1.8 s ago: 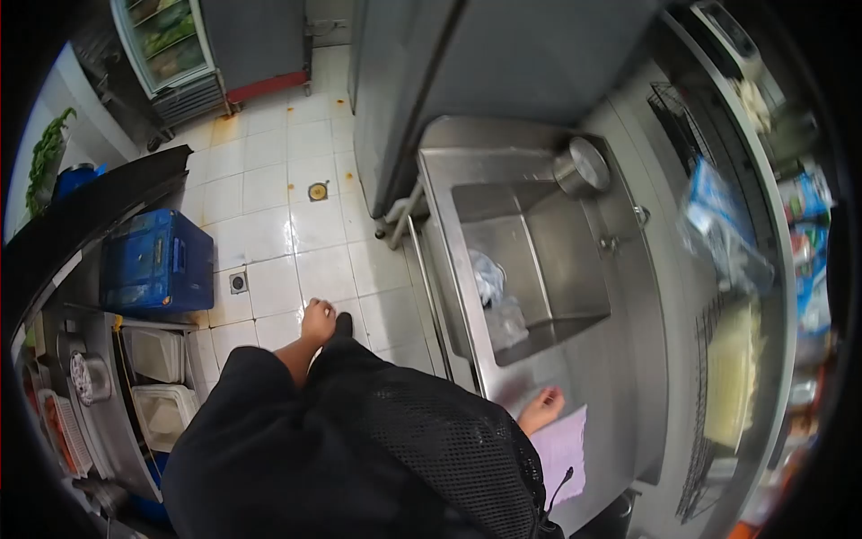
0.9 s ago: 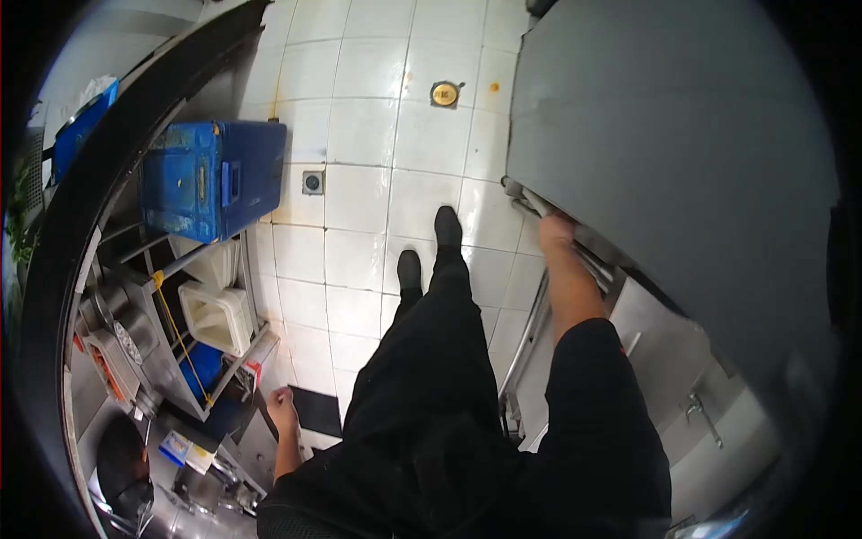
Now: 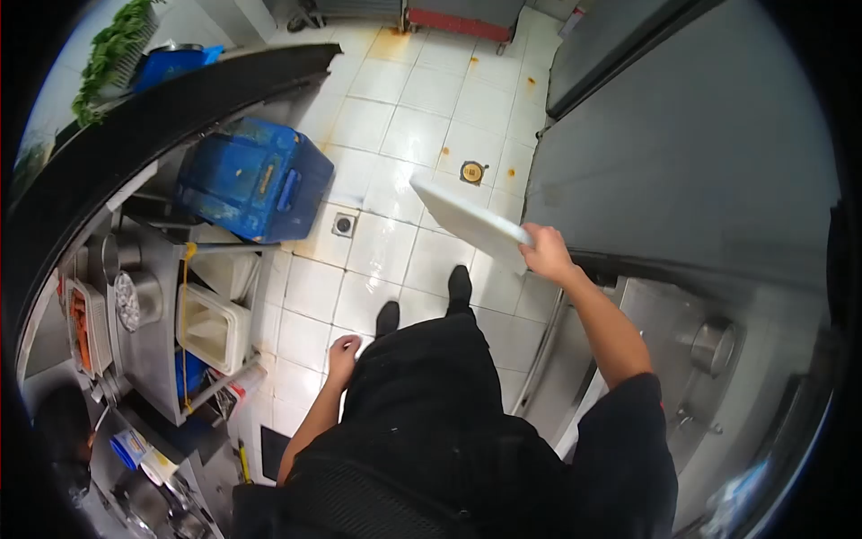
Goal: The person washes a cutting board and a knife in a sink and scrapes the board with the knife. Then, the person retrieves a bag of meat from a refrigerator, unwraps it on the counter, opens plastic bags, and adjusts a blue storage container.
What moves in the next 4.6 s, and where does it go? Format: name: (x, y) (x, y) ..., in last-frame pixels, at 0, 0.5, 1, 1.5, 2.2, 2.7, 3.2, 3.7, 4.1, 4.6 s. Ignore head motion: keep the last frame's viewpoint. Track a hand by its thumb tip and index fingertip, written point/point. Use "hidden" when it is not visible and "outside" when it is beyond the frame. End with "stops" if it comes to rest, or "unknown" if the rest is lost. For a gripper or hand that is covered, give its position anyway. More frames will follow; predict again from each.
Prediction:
white plastic cutting board: (469, 222) (439, 312) (559, 458) (599, 471) (600, 387) (612, 386) stops
chrome gooseneck faucet: (698, 422) (698, 422) (698, 422) (698, 422) (698, 422) (698, 422) (715, 426) (710, 436) stops
left hand: (357, 336)/(358, 335) (300, 336)/(340, 335) (490, 453)/(490, 444) (607, 455)/(599, 443) (624, 353)/(617, 352) (616, 351)/(604, 347) (682, 391)/(675, 386) (683, 440)/(680, 442) (677, 401)/(676, 396) (655, 352)/(656, 348)
right hand: (524, 246)/(521, 234) (524, 429)/(523, 410) (557, 537)/(561, 524) (579, 527)/(580, 519) (588, 442)/(587, 437) (682, 435)/(684, 438) (722, 436)/(723, 426) (709, 436)/(706, 437) (699, 428)/(696, 427) (676, 423)/(675, 422)

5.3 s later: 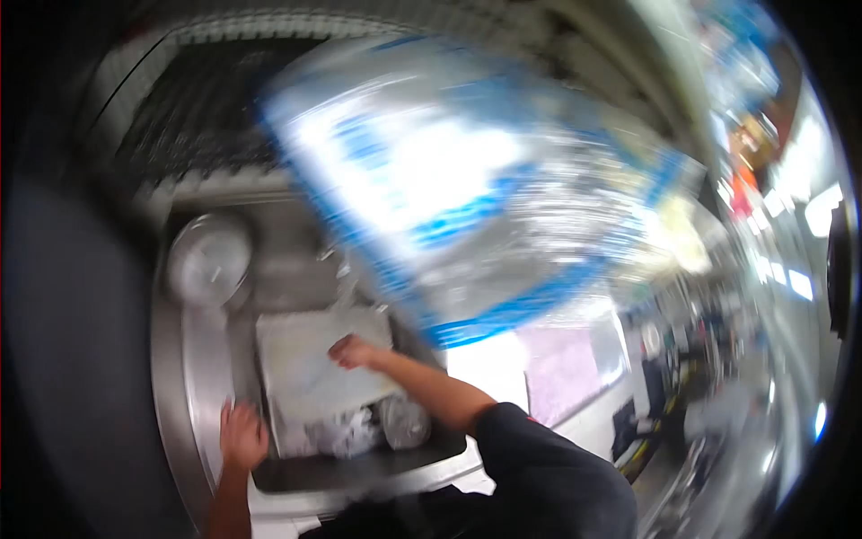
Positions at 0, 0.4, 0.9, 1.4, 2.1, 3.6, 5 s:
soapy gray scrubbing pad: hidden hidden hidden hidden (210, 254) (352, 356) (272, 374)
left hand: (261, 425)/(256, 415) (265, 426)/(259, 420) (255, 423)/(252, 420) (253, 423)/(251, 419) (253, 423)/(251, 420) (290, 417)/(294, 416) (302, 427)/(302, 429)
right hand: (330, 358)/(328, 351) (370, 281)/(356, 279) (292, 280)/(290, 283) (352, 232)/(342, 240) (220, 256)/(194, 243) (350, 360)/(350, 347) (272, 379)/(269, 366)

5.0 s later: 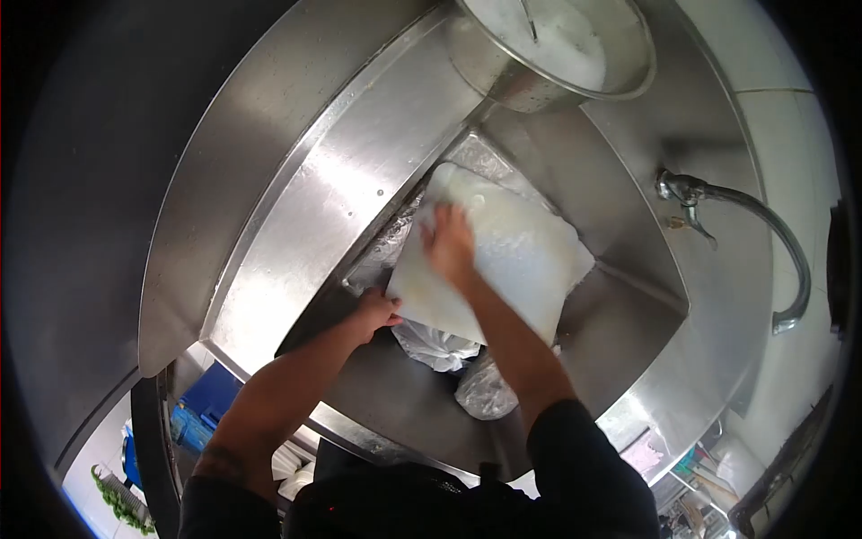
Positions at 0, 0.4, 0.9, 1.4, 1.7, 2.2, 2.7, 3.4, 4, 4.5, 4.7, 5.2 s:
white plastic cutting board: (488, 259) (480, 261) (487, 261) (488, 264) (488, 264) (489, 266) (486, 263) (494, 266) (494, 264) (500, 266) stops
soapy gray scrubbing pad: (434, 216) (525, 207) (511, 291) (548, 353) (473, 323) (488, 322) (513, 227) (428, 221) (562, 244) (452, 301) (573, 318) (583, 311)
left hand: (400, 296)/(397, 294) (399, 299)/(396, 303) (403, 292)/(397, 295) (402, 285)/(402, 292) (403, 284)/(402, 291) (401, 282)/(403, 292) (400, 280)/(401, 294) (397, 282)/(402, 290) (404, 282)/(405, 291) (406, 279)/(409, 290) (406, 276)/(408, 287) (636, 293)/(636, 271)
right hand: (428, 220)/(441, 203) (525, 212)/(527, 190) (498, 285)/(509, 278) (523, 336)/(535, 327) (467, 321)/(479, 309) (483, 332)/(480, 319) (503, 228)/(516, 217) (423, 230)/(433, 212) (558, 245)/(559, 230) (454, 304)/(455, 285) (566, 312)/(576, 294) (579, 276)/(584, 260)

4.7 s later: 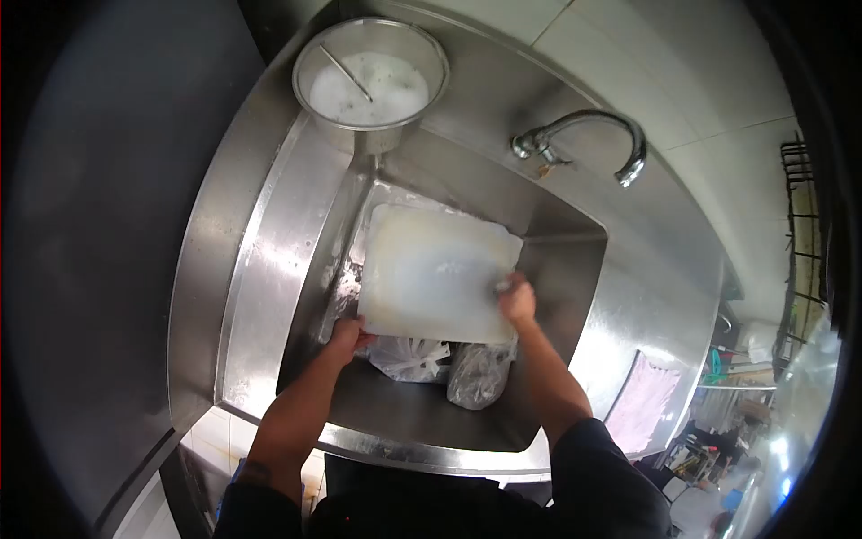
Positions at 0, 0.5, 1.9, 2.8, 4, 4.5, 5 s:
soapy gray scrubbing pad: (504, 286) (495, 270) (388, 81) stops
left hand: (362, 311)/(368, 320) (515, 233)/(512, 219) (510, 211)/(521, 207) (493, 244)/(497, 242) (529, 207)/(540, 214) (545, 190)/(568, 186) (520, 196)/(539, 195)
right hand: (506, 288)/(507, 270) (486, 249)/(485, 236) (553, 204)/(541, 198) (531, 238)/(518, 230) (571, 223)/(554, 216) (594, 200)/(577, 184) (573, 205)/(555, 195)

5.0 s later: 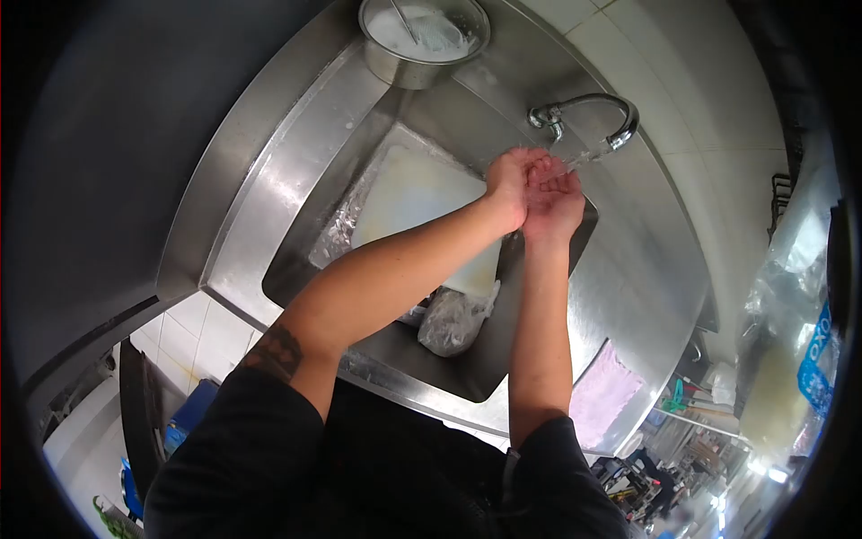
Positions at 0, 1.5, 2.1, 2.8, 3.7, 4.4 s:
white plastic cutting board: (424, 213) (419, 208) (431, 217) (430, 209) (455, 223) (438, 218)
left hand: (526, 147)/(543, 151) (351, 228)/(360, 232) (337, 220)/(357, 232) (339, 209)/(361, 230) (531, 166)/(536, 172) (369, 210)/(369, 218)
right hand: (571, 169)/(557, 157) (425, 168)/(446, 159) (356, 223)/(368, 198) (433, 186)/(449, 173) (586, 142)/(576, 134) (485, 248)/(488, 251)

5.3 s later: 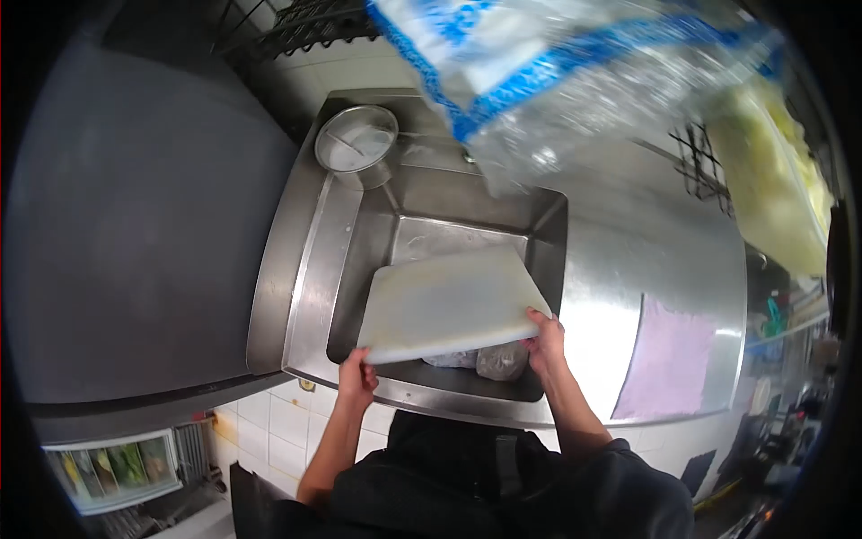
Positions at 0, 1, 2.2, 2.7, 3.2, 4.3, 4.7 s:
white plastic cutting board: (453, 305) (473, 434) (437, 408) (453, 439) (442, 454) (424, 456) (422, 456)
kitchen knife: hidden (819, 274) (825, 259) (709, 465) (543, 435) (487, 441) (441, 428)
left hand: (366, 345)/(364, 355) (382, 472)/(388, 478) (421, 455)/(423, 436) (452, 464)/(451, 452) (463, 464)/(465, 457) (461, 460)/(459, 447) (462, 460)/(459, 447)
right hand: (535, 306)/(532, 305) (542, 444)/(544, 442) (830, 294)/(829, 272) (700, 495)/(712, 472) (559, 477)/(556, 457) (508, 479)/(501, 454) (466, 464)/(458, 440)

